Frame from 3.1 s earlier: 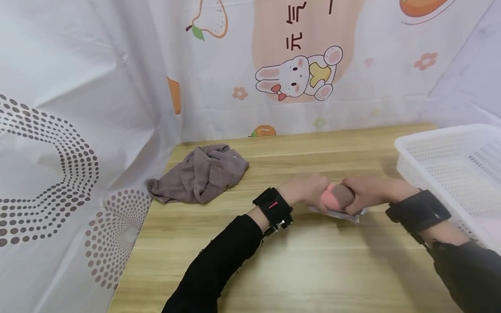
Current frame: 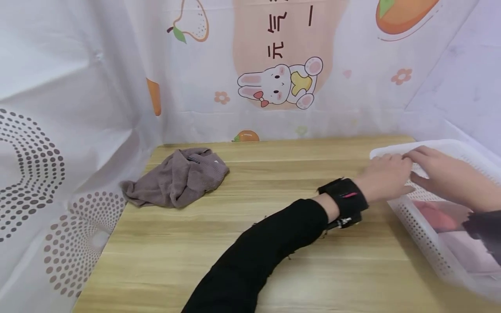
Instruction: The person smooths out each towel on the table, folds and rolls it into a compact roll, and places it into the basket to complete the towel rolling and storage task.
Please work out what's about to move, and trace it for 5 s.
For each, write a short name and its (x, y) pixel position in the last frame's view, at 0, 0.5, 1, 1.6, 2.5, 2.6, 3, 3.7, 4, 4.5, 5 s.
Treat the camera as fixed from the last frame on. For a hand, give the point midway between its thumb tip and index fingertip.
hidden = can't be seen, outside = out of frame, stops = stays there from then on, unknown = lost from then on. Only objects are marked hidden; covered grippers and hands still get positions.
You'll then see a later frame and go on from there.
gray-brown towel: (179, 178) (179, 178) (179, 178) (179, 178) (174, 176) (174, 176) (183, 178) (190, 189) (207, 199) (229, 185) (228, 180)
left hand: (417, 180) (331, 199) (294, 216) (248, 209) (214, 187) (213, 188) (227, 195) (239, 191) (231, 182) (205, 157) (192, 147)
right hand: (415, 168) (344, 207) (325, 216) (273, 200) (233, 197) (235, 198) (240, 187) (241, 187) (243, 180) (260, 175) (274, 177)

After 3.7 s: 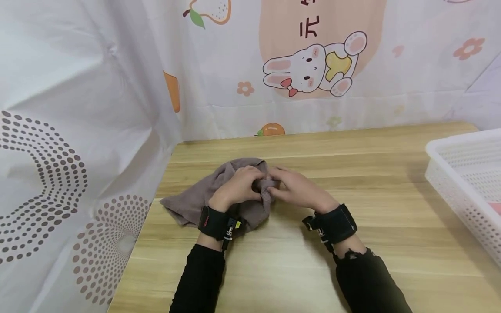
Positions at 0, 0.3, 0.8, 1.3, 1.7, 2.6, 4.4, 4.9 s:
gray-brown towel: (215, 191) (235, 202) (260, 187) (259, 183) (268, 189) (301, 187) (333, 184) (312, 212)
left hand: (269, 192) (260, 183) (232, 157) (219, 147) (248, 153) (281, 185) (144, 178) unknown
right hand: (273, 189) (275, 182) (296, 177) (312, 179) (307, 176) (333, 161) unknown

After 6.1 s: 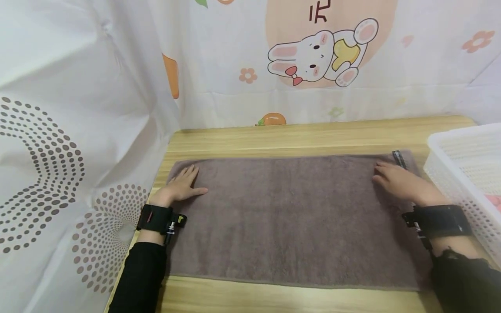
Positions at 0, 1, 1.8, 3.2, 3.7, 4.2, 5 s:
gray-brown towel: (291, 221) (294, 222) (291, 222) (301, 242) (299, 243) (299, 244) (297, 239)
left hand: (206, 178) (189, 162) (178, 169) (133, 223) (137, 244) (143, 251) (209, 237)
right hand: (380, 173) (390, 158) (394, 160) unknown

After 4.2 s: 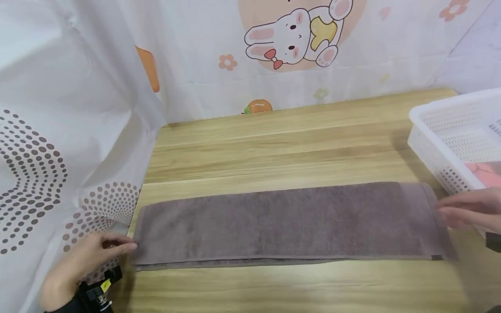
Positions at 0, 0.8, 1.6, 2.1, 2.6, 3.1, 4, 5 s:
gray-brown towel: (291, 226) (287, 221) (285, 194) (284, 193) (288, 192) (302, 190) (346, 189) (290, 189)
left hand: (137, 246) (202, 227) (218, 200) (266, 200) (274, 198) unknown

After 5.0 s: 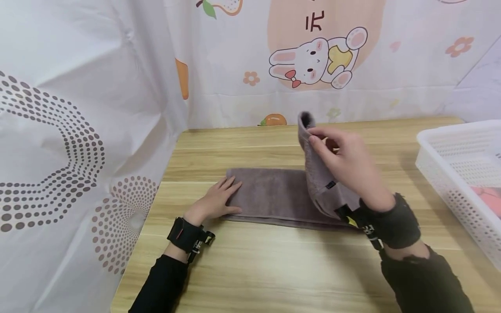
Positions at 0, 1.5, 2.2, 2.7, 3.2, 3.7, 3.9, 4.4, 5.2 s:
gray-brown towel: (301, 195) (286, 196) (288, 196) (292, 199) (305, 220) (304, 226) (303, 224) (302, 226) (302, 233)
left hand: (246, 197) (248, 209) (263, 199) (280, 211) (302, 233) (305, 205) (298, 178) (293, 172) (281, 178)
right hand: (314, 136) (287, 182) (311, 196) (318, 192) (299, 185) (304, 177) (314, 171) (323, 169) (322, 179)

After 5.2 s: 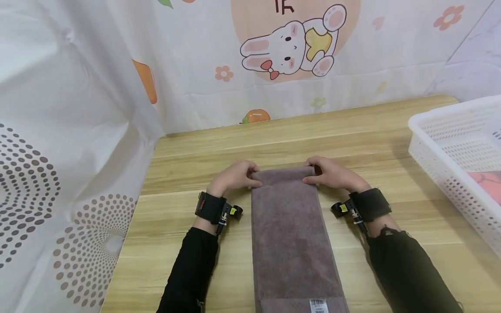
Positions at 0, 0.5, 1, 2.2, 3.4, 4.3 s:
left hand: (266, 181) (262, 177) (263, 191) (264, 189) (267, 192) (265, 194)
right hand: (310, 179) (312, 176) (314, 183) (310, 189) (317, 190) (313, 194)

